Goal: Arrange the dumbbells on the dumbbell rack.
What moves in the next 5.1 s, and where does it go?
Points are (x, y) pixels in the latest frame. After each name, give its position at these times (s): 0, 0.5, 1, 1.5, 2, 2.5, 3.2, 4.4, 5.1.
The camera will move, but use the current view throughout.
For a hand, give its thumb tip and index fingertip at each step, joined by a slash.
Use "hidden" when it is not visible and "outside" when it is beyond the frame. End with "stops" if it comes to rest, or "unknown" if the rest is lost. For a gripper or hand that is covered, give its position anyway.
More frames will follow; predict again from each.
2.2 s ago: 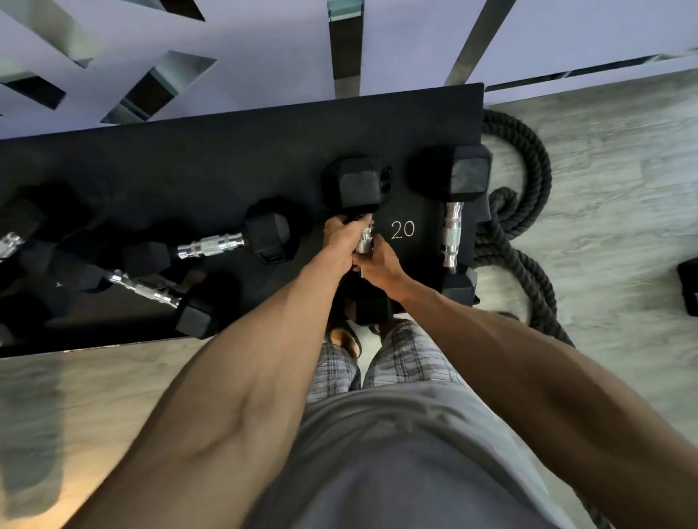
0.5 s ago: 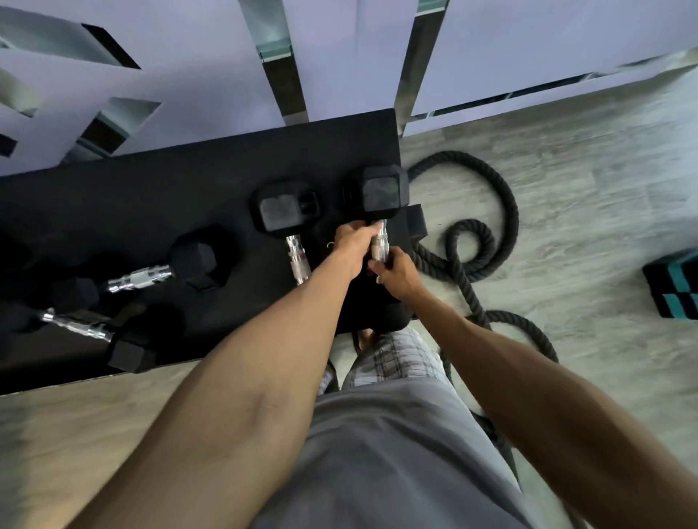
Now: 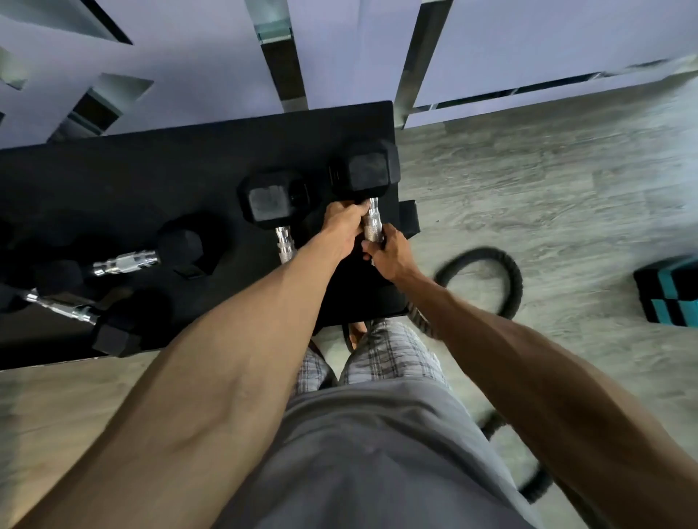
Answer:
large black hex dumbbell: (373, 227) (375, 242) stops
medium black hex dumbbell: (125, 264) (125, 264) (125, 264) (125, 264) (131, 261) (136, 239) (193, 266) (190, 270) (193, 274)
left hand: (370, 207)/(371, 205) (372, 220)/(373, 224) (301, 253)/(315, 258) (141, 274)/(156, 277) (130, 276)/(128, 260) (141, 256)/(140, 248) (203, 275)/(202, 274) (200, 280)/(199, 279) (37, 321)/(49, 320)
right hand: (367, 245)/(372, 239) (368, 259)/(375, 254) (342, 259)/(343, 258) (187, 286)/(186, 290) (144, 263)/(151, 262) (141, 231)/(146, 229) (186, 247)/(193, 256) (181, 255)/(193, 262) (84, 316)/(96, 308)

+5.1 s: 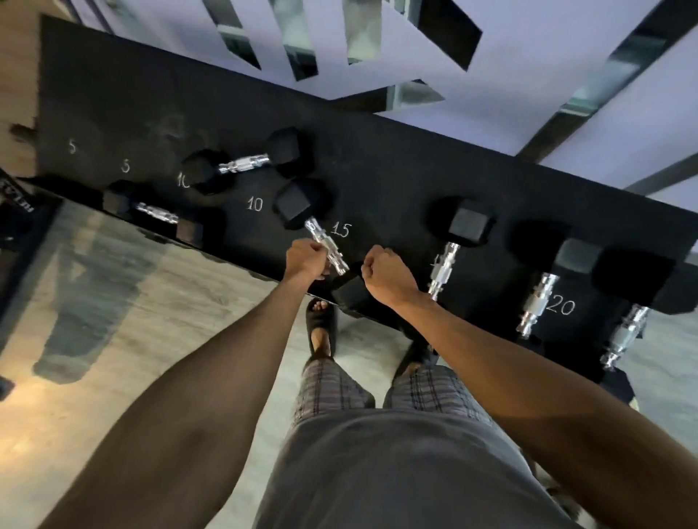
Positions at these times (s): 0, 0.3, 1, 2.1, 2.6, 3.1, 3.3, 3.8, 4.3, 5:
medium black hex dumbbell: (326, 245) (324, 240) (338, 237) (340, 217) (334, 231) stops
small black hex dumbbell: (243, 165) (243, 165) (243, 165) (243, 165) (243, 165) (243, 165) (243, 165) (246, 161) (261, 170) (248, 195)
left hand: (320, 248)/(325, 252) (314, 234)/(316, 238) (337, 215)/(336, 223) (346, 195)/(346, 204) (339, 211)/(338, 219) (245, 205)/(248, 211) (220, 186)/(226, 191) (228, 176)/(231, 161) (243, 182)/(243, 179) (243, 209)/(241, 209)
right hand: (363, 264)/(366, 262) (329, 258)/(340, 252) (337, 255)/(346, 250) (332, 230)/(344, 230) (326, 241)/(337, 244) (279, 223)/(274, 222) (253, 200)/(249, 200) (252, 156)/(250, 160) (271, 163)/(267, 169) (251, 178)/(252, 186)

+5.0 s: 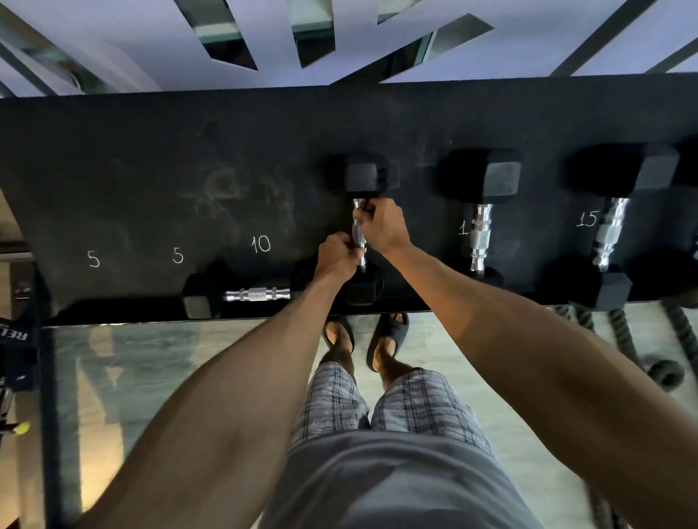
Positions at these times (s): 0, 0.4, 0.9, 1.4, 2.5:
small black hex dumbbell: (360, 232) (361, 249) stops
small black hex dumbbell: (257, 294) (257, 294) (258, 295) (253, 295) (265, 239)
left hand: (362, 250)/(355, 252) (361, 265)/(356, 266) (271, 295)/(276, 294) (242, 301)/(240, 296) (257, 222)/(257, 228)
right hand: (358, 213)/(360, 220) (361, 232)/(366, 242) (301, 285)/(300, 280) (268, 301)/(268, 283) (254, 256)/(263, 252)

